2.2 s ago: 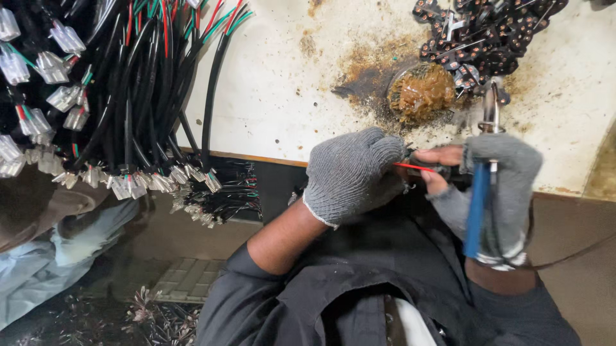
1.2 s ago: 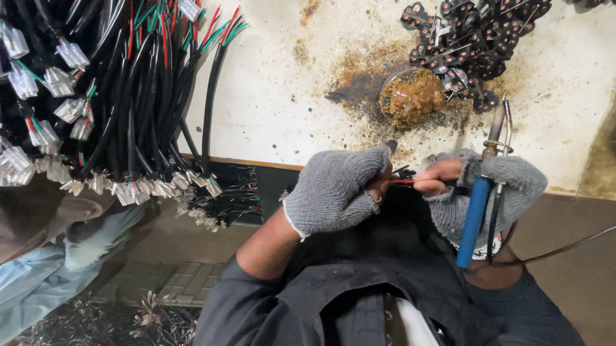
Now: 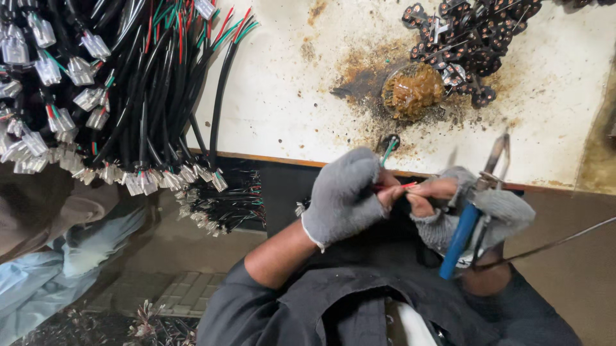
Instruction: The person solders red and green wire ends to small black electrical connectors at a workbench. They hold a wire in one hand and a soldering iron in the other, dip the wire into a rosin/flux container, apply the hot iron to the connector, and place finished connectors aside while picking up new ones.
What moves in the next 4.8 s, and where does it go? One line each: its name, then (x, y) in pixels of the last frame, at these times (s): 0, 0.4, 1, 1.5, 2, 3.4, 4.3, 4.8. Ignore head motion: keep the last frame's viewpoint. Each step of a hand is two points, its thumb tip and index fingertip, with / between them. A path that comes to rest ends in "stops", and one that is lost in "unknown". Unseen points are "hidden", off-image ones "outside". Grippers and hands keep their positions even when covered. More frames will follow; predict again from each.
blue-handled soldering iron: (476, 204) (509, 164) (500, 173) (482, 184) (436, 168) (439, 212) (429, 214) (431, 217)
black cable with red and green wires: (371, 187) (337, 104) (340, 106) (357, 187) (366, 172) (359, 166) stops
small round black connector: (390, 144) (351, 47) (356, 50) (405, 160) (396, 157) (390, 145) stops
left hand: (402, 196)/(390, 190) (372, 100)/(360, 100) (375, 105)/(364, 102) (387, 215)/(373, 203) (381, 182)/(375, 169) (385, 175)/(383, 157) stops
right hand: (411, 195)/(422, 188) (443, 149)/(456, 147) (436, 163)/(444, 161) (408, 185)/(425, 155) (397, 166)/(397, 146) (421, 198)/(421, 187) (414, 205)/(416, 206) (419, 209)/(425, 200)

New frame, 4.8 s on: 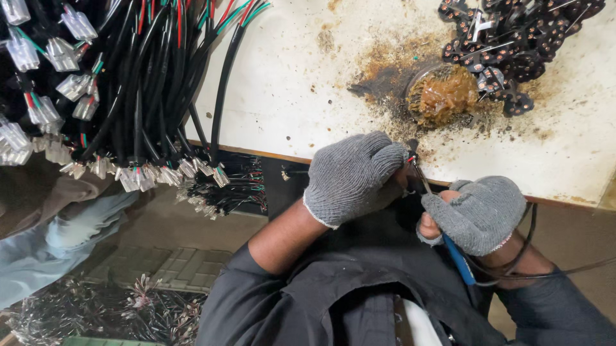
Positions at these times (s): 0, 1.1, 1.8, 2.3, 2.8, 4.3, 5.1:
blue-handled soldering iron: (441, 221) (473, 177) (477, 187) (454, 189) (602, 146) (481, 196) (454, 172)
black cable with red and green wires: (371, 171) (372, 169) (374, 167) (357, 176) outside hidden hidden
small round black connector: (411, 157) (412, 160) (413, 172) (418, 171) outside hidden hidden
black cable with red and green wires: (218, 96) (218, 96) (218, 96) (218, 96) (218, 96) (218, 96) (222, 83)
small round black connector: hidden hidden hidden hidden hidden (386, 185) (406, 152)
left hand: (401, 177)/(398, 163) (403, 158)/(397, 158) (406, 167)/(394, 162) (355, 194)/(356, 165) (457, 121)/(506, 17) (374, 207)/(376, 189) (242, 96)/(236, 100)
right hand: (428, 212)/(436, 203) (439, 153)/(451, 150) (425, 174)/(443, 163) (413, 168)/(432, 167) (518, 117)/(615, 120) (441, 192)/(436, 169) (405, 165)/(427, 168)

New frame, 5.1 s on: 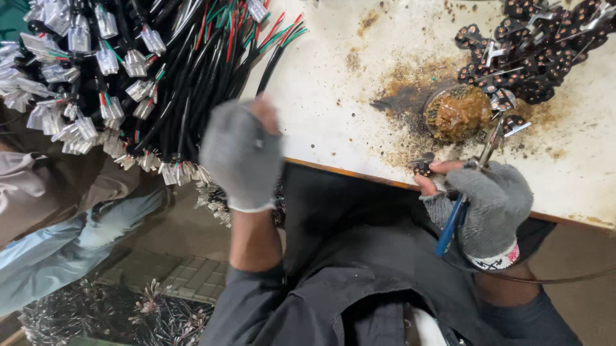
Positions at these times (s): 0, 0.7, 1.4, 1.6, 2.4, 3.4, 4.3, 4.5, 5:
blue-handled soldering iron: (469, 187) (491, 201) (506, 229) (497, 262) (512, 240) (516, 238) (481, 195) (514, 210) (487, 243)
black cable with red and green wires: (258, 96) (361, 181) (398, 219) (392, 205) (390, 214) (399, 209) (387, 178) (392, 187) (400, 192)
small round black connector: (423, 166) (431, 177) (431, 177) (431, 177) (431, 177) (431, 177) (435, 176) (440, 178) (440, 178)
left hand: (275, 108)/(270, 111) (370, 185)/(362, 176) (422, 236)/(441, 201) (422, 214)/(425, 191) (421, 220)/(418, 215) (430, 221)/(424, 213) (413, 180)/(410, 170) (413, 196)/(416, 184) (421, 196)/(424, 185)
right hand: (420, 179)/(442, 183) (427, 197)/(462, 186) (434, 219)/(449, 213) (431, 231)/(442, 218) (444, 225)/(446, 220) (438, 208)/(448, 206) (435, 176)/(449, 179) (466, 196)/(468, 176) (459, 235)/(472, 217)

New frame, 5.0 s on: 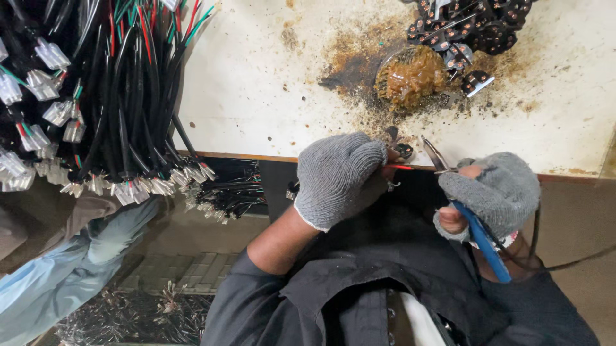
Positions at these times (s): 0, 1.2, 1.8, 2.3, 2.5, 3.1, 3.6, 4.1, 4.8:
blue-handled soldering iron: (464, 210) (447, 215) (447, 213) (471, 215) (497, 184) (477, 158) (494, 174) (493, 176) (504, 166)
black cable with red and green wires: (366, 171) (370, 169) (368, 169) (365, 167) (364, 167) (370, 162) (378, 177) (375, 174) (327, 93)
small round black connector: (402, 151) (402, 151) (402, 151) (402, 151) (402, 151) (403, 150) (417, 147) (400, 132) (338, 42)
left hand: (390, 171)/(391, 160) (393, 170)/(388, 159) (396, 170)/(387, 155) (397, 165)/(385, 158) (397, 166)/(384, 156) (388, 170)/(385, 150) (397, 184)/(393, 168) (398, 182)/(395, 171) (365, 91)/(351, 88)
right hand: (435, 206)/(447, 185) (428, 207)/(429, 203) (428, 207)/(424, 196) (443, 196)/(452, 181) (454, 185)/(465, 181) (419, 159)/(468, 137) (419, 179)/(425, 169) (421, 179)/(429, 170) (442, 138)/(452, 141)

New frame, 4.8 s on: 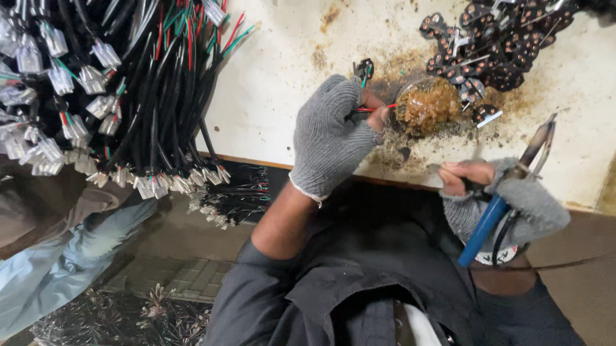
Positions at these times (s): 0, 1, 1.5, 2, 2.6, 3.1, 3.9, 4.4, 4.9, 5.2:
blue-handled soldering iron: (505, 194) (495, 202) (501, 209) (449, 189) (445, 193) (455, 234) (444, 231) (445, 234) (449, 233) (553, 206)
black cable with red and green wires: (348, 113) (359, 185) (383, 206) (377, 183) (378, 181) (373, 182) stops
small round black connector: (364, 69) (397, 153) (427, 187) (404, 170) stops
left hand: (383, 114)/(371, 111) (386, 196)/(372, 187) (412, 229)/(400, 217) (395, 186)/(390, 176) (395, 180)/(390, 172) (401, 176)/(394, 170) (401, 179)/(397, 165) (401, 181)/(397, 167) (400, 175)/(395, 168) (401, 172)/(396, 168)
right hand: (449, 164)/(458, 167) (437, 216)/(449, 175) (421, 194)/(439, 175) (408, 179)/(415, 162) (408, 184)/(416, 169) (431, 217)/(433, 207) (428, 220)/(426, 207) (428, 215)/(429, 203) (430, 203)/(444, 193) (489, 174)/(557, 173)

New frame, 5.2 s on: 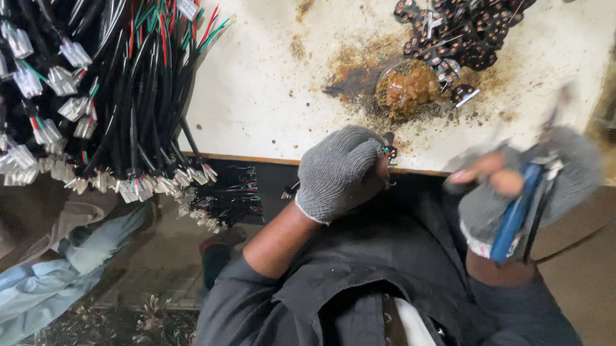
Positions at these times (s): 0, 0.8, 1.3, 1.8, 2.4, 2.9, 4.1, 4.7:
blue-handled soldering iron: (531, 178) (465, 157) (445, 161) (457, 165) (477, 175) (451, 165) (447, 164) (445, 172)
black cable with red and green wires: (358, 165) (357, 165) (356, 162) (359, 163) (346, 176) outside stops
small round black connector: (389, 152) (391, 148) (392, 146) (392, 143) (417, 156) outside stops
small round black connector: (464, 95) (423, 140) (418, 139) (416, 141) (423, 146) hidden (399, 144) (396, 151)
black cable with red and green wires: hidden hidden hidden hidden hidden hidden (164, 108) (148, 216)
left hand: (386, 157)/(381, 154) (389, 154)/(382, 153) (384, 152)/(381, 144) (388, 150)/(383, 148) (346, 208)/(350, 170) (434, 155)/(472, 118) (168, 104)/(146, 95) (104, 184)/(72, 174)
right hand: (469, 153)/(533, 145) (427, 149)/(435, 142) (416, 152)/(413, 144) (412, 154)/(422, 141) (413, 164)/(430, 140) (434, 139)/(436, 133) (414, 149)/(425, 156) (421, 157)/(425, 143)

